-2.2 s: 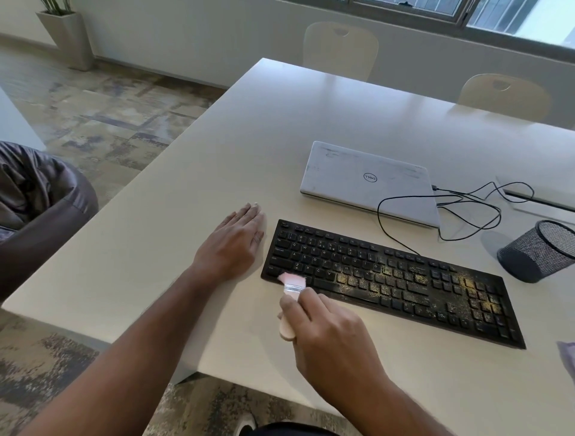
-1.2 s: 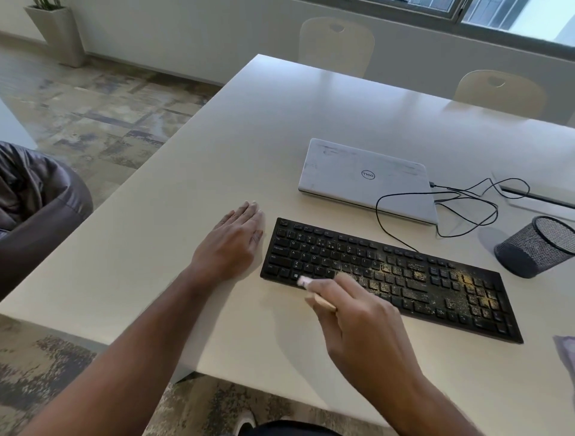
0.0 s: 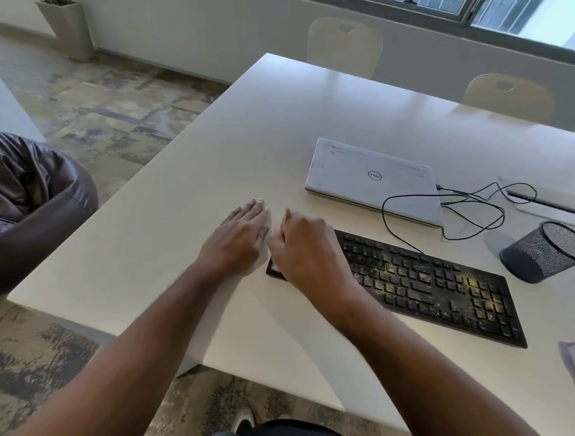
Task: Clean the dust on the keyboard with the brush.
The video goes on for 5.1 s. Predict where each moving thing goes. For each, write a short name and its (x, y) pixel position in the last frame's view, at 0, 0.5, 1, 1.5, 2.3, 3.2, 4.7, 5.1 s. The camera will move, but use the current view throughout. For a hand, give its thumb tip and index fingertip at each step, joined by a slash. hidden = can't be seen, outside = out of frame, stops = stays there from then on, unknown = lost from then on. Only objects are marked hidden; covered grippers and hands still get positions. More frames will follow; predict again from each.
wooden-handled brush with pink bristles: (285, 227) (273, 245) (302, 239) (308, 243) (317, 252) (350, 263) (367, 246) (363, 248)
right hand: (279, 226)/(289, 240) (272, 227)/(281, 247) (296, 236)/(307, 246) (308, 228)/(310, 244) (317, 236)/(319, 255) (354, 248)/(349, 264) (362, 233)/(366, 244) (364, 232)/(367, 249)

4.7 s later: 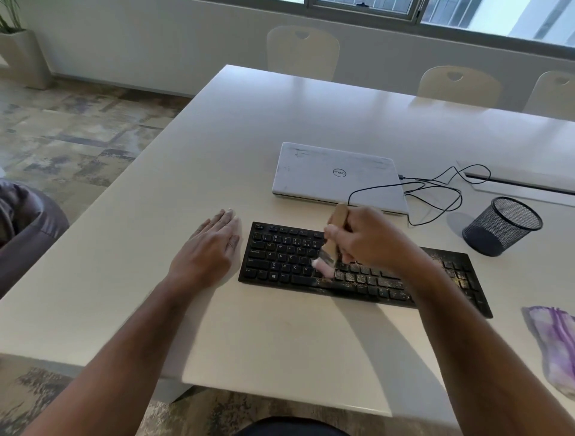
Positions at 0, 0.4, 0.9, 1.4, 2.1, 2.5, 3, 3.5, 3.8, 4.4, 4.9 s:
wooden-handled brush with pink bristles: (332, 241) (329, 243) (327, 213) (345, 205) (350, 215) (341, 213) (364, 221) (368, 211) (359, 224) (354, 219) (347, 220)
right hand: (326, 229)/(331, 240) (327, 228)/(333, 244) (326, 209)/(326, 215) (342, 197)/(347, 209) (344, 213)/(348, 221) (337, 212)/(341, 220) (358, 212)/(364, 224) (366, 198)/(366, 211) (360, 207)/(362, 221) (356, 202)/(358, 216) (347, 204)/(350, 220)

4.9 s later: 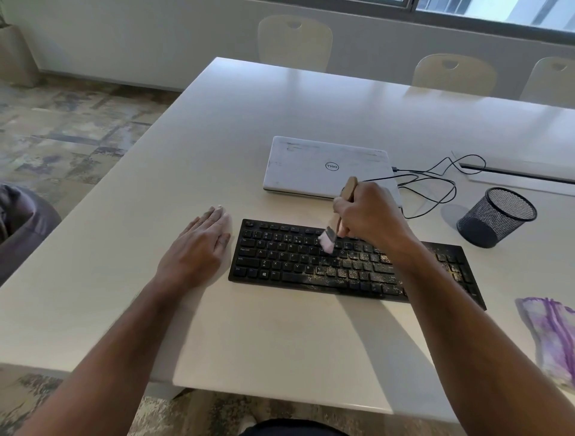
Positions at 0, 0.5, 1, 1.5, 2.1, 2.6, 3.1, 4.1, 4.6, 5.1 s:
wooden-handled brush with pink bristles: (338, 216) (334, 219) (363, 218) (360, 230) (350, 229) (319, 214) (370, 221) (364, 220) (354, 235) (349, 223)
right hand: (337, 199)/(340, 215) (332, 216)/(333, 222) (363, 205)/(365, 218) (361, 213)/(362, 228) (349, 213)/(350, 229) (318, 216)/(320, 226) (365, 210)/(371, 222) (364, 206)/(365, 224) (353, 220)/(356, 238) (348, 209)/(348, 227)

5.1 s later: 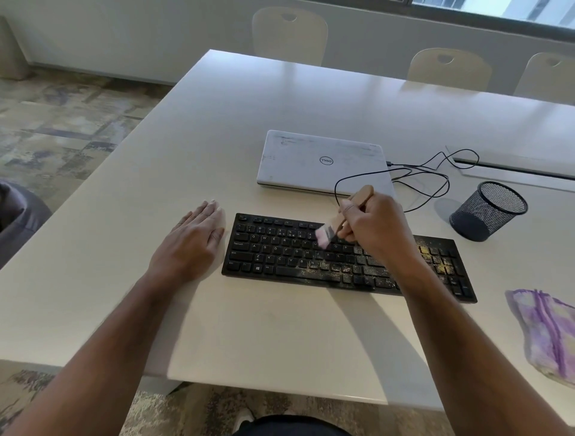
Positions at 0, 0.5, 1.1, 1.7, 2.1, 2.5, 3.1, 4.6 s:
wooden-handled brush with pink bristles: (342, 217) (333, 228) (327, 227) (317, 214) (316, 224) (310, 224) (337, 226) (347, 227)
right hand: (342, 203)/(341, 221) (334, 211)/(338, 229) (326, 211)/(329, 229) (316, 202)/(319, 220) (315, 210)/(320, 228) (307, 210)/(311, 223) (331, 223)/(338, 235) (347, 226)/(347, 234)

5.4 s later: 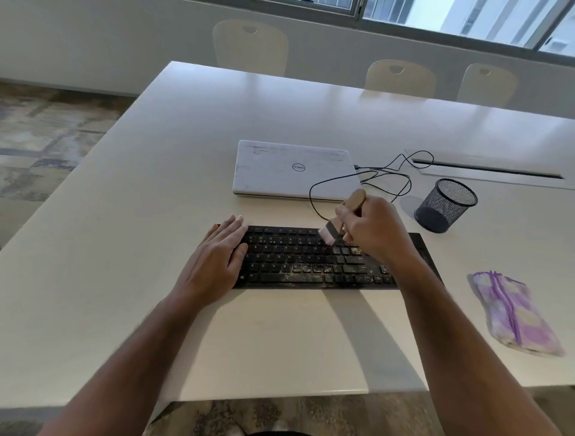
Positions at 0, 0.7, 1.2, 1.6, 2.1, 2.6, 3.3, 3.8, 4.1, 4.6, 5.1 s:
wooden-handled brush with pink bristles: (341, 218) (340, 235) (322, 236) (326, 235) (299, 235) (303, 237) (303, 237) (326, 236) (351, 211) (343, 227) (353, 244)
right hand: (338, 208)/(342, 222) (336, 226)/(340, 236) (320, 232)/(322, 243) (324, 232)/(325, 243) (296, 230)/(300, 243) (301, 225)/(307, 248) (300, 234)/(304, 245) (323, 230)/(328, 240) (349, 199)/(349, 214) (342, 216)/(344, 227) (351, 227)/(356, 245)

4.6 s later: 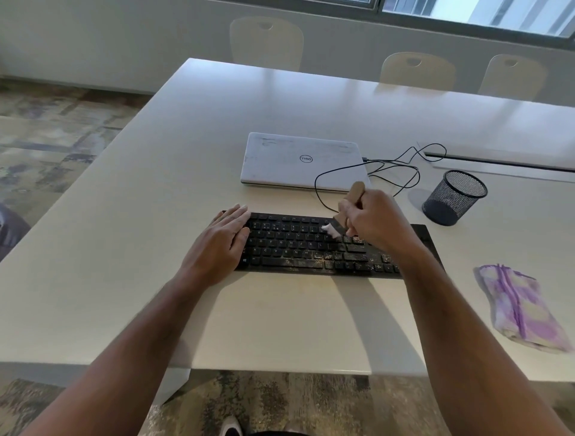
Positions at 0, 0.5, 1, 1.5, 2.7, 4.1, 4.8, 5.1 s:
wooden-handled brush with pink bristles: (343, 214) (353, 231) (352, 231) (340, 226) (345, 240) (329, 221) (359, 223) (362, 226)
right hand: (342, 203)/(344, 214) (351, 214)/(355, 231) (352, 216)/(355, 233) (334, 220)/(338, 231) (341, 221)/(349, 239) (323, 210)/(330, 223) (360, 210)/(359, 230) (364, 212)/(364, 232)

